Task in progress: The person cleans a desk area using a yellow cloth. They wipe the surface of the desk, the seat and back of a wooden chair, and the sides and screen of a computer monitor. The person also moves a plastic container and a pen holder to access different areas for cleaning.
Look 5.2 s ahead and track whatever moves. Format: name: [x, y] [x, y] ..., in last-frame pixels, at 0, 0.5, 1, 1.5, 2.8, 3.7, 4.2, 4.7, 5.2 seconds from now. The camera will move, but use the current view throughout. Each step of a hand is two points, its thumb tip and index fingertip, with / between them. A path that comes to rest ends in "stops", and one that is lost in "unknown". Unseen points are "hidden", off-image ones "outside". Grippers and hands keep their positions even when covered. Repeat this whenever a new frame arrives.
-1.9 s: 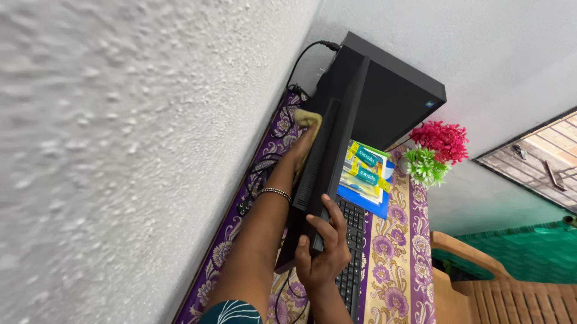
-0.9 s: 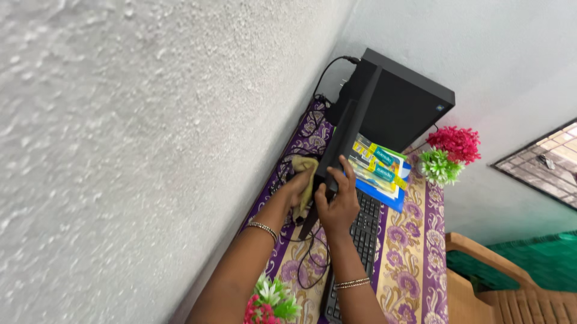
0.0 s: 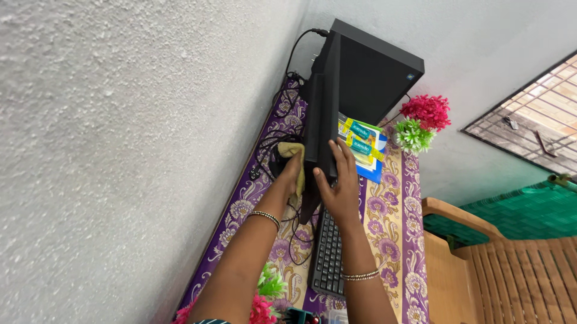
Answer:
yellow cloth: [293, 157] [289, 149] [288, 134] [290, 129] [284, 132] [275, 129] [279, 168] [275, 160] [271, 156]
left hand: [302, 149]/[316, 155] [286, 155]/[282, 157] [299, 145]/[297, 136] [301, 140]/[298, 126] [294, 133]/[287, 130] [268, 117]/[269, 117] [288, 193]/[291, 185] [280, 180]/[279, 172] [279, 170]/[273, 162]
right hand: [317, 169]/[334, 143] [325, 170]/[329, 156] [330, 172]/[332, 158] [332, 173]/[334, 159] [332, 171]/[335, 159] [330, 177]/[332, 162] [331, 178]/[332, 164] [329, 176]/[330, 161] [328, 173]/[330, 159]

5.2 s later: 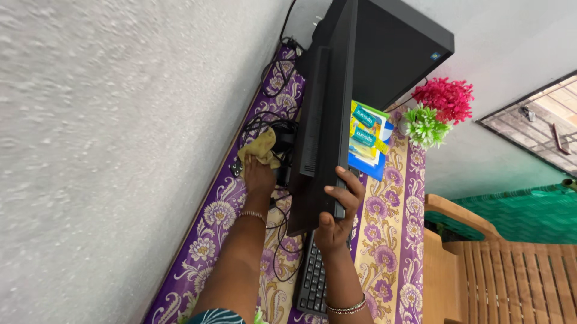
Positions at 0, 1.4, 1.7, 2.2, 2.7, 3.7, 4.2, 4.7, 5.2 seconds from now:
yellow cloth: [261, 148] [262, 164] [259, 161] [270, 189] [273, 131] [265, 136] [281, 147] [314, 97] [324, 45]
left hand: [269, 166]/[263, 156] [269, 173]/[264, 162] [271, 170]/[267, 159] [277, 211]/[284, 199] [269, 112]/[273, 105] [287, 142]/[289, 138] [281, 139]/[284, 136] [322, 100]/[323, 95] [327, 51]/[327, 46]
right hand: [325, 216]/[330, 189] [324, 213]/[330, 186] [324, 215]/[330, 187] [321, 222]/[327, 195] [317, 168]/[313, 142] [327, 119]/[323, 99] [335, 124]/[337, 97] [335, 127]/[336, 101] [333, 127]/[332, 103]

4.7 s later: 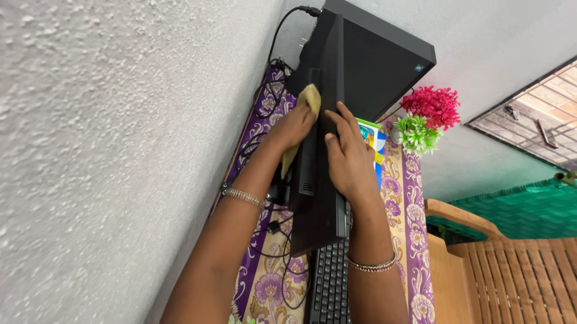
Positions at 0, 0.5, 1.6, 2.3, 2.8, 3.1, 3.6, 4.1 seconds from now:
yellow cloth: [305, 110] [309, 60] [317, 145] [333, 236] [333, 244] [311, 270] [342, 241] [282, 267]
left hand: [313, 112]/[313, 108] [313, 66]/[312, 60] [318, 138]/[326, 129] [346, 236]/[344, 208] [338, 247]/[319, 237] [321, 259]/[305, 246] [353, 234]/[335, 197] [349, 234]/[345, 201]
right hand: [330, 137]/[329, 111] [328, 137]/[325, 114] [360, 139]/[357, 118] [355, 203]/[349, 180] [356, 258]/[356, 243] [304, 294]/[333, 278] [317, 256]/[346, 249] [287, 256]/[304, 251]

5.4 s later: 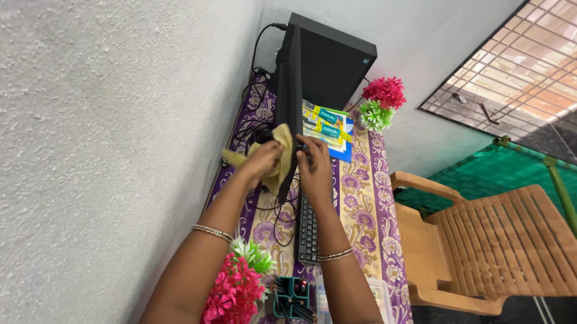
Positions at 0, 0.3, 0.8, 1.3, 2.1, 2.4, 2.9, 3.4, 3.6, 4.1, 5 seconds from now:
yellow cloth: [275, 160] [276, 185] [273, 187] [271, 202] [285, 219] [329, 186] [271, 215] [271, 215] [271, 215] [271, 215] [277, 177]
left hand: [279, 147]/[282, 148] [280, 150]/[290, 159] [279, 170]/[284, 175] [276, 182]/[280, 185] [316, 196]/[310, 191] [317, 116]/[306, 104] [307, 128]/[286, 116] [306, 132]/[288, 119] [305, 132]/[286, 119] [306, 127]/[289, 116] [276, 172]/[278, 169]
right hand: [299, 153]/[299, 137] [298, 150]/[298, 136] [296, 147]/[296, 135] [297, 147]/[297, 135] [317, 203]/[310, 196] [350, 183]/[343, 180] [285, 191]/[270, 194] [286, 157]/[276, 163] [285, 154]/[276, 161] [286, 197]/[277, 201] [301, 157]/[297, 152]

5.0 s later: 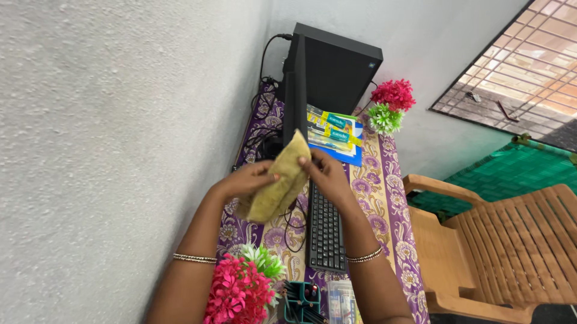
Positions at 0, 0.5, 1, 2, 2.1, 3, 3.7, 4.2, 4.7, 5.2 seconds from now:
yellow cloth: [280, 180] [283, 128] [283, 115] [263, 117] [267, 94] [265, 133] [268, 133] [267, 134] [260, 135] [255, 173]
left hand: [279, 175]/[281, 172] [285, 128]/[290, 125] [290, 107]/[289, 112] [256, 102]/[264, 111] [262, 90]/[270, 99] [278, 135]/[277, 138] [277, 135]/[274, 137] [276, 135]/[271, 137] [253, 120]/[250, 126] [276, 181]/[270, 172]
right hand: [302, 159]/[299, 154] [297, 127]/[304, 110] [297, 129]/[303, 111] [298, 131]/[301, 114] [297, 130]/[300, 112] [295, 128]/[298, 112] [299, 129]/[300, 112] [297, 127]/[298, 110] [299, 129]/[298, 112] [298, 132]/[298, 116]

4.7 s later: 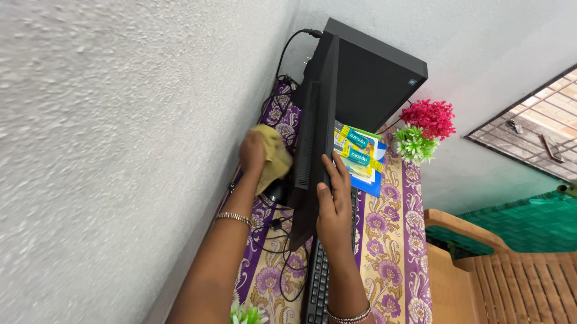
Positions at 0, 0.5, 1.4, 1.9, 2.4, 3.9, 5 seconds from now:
yellow cloth: [271, 157] [259, 194] [258, 194] [264, 208] [247, 243] [356, 214] [310, 180]
left hand: [265, 137]/[260, 141] [281, 206]/[277, 195] [270, 208]/[287, 191] [264, 200]/[263, 197] [263, 196]/[262, 192] [336, 216]/[306, 166] [320, 213]/[308, 154]
right hand: [322, 184]/[324, 159] [320, 188]/[322, 163] [317, 183]/[318, 157] [319, 187]/[328, 163] [347, 221]/[343, 205] [361, 226]/[377, 211] [300, 188]/[304, 177]

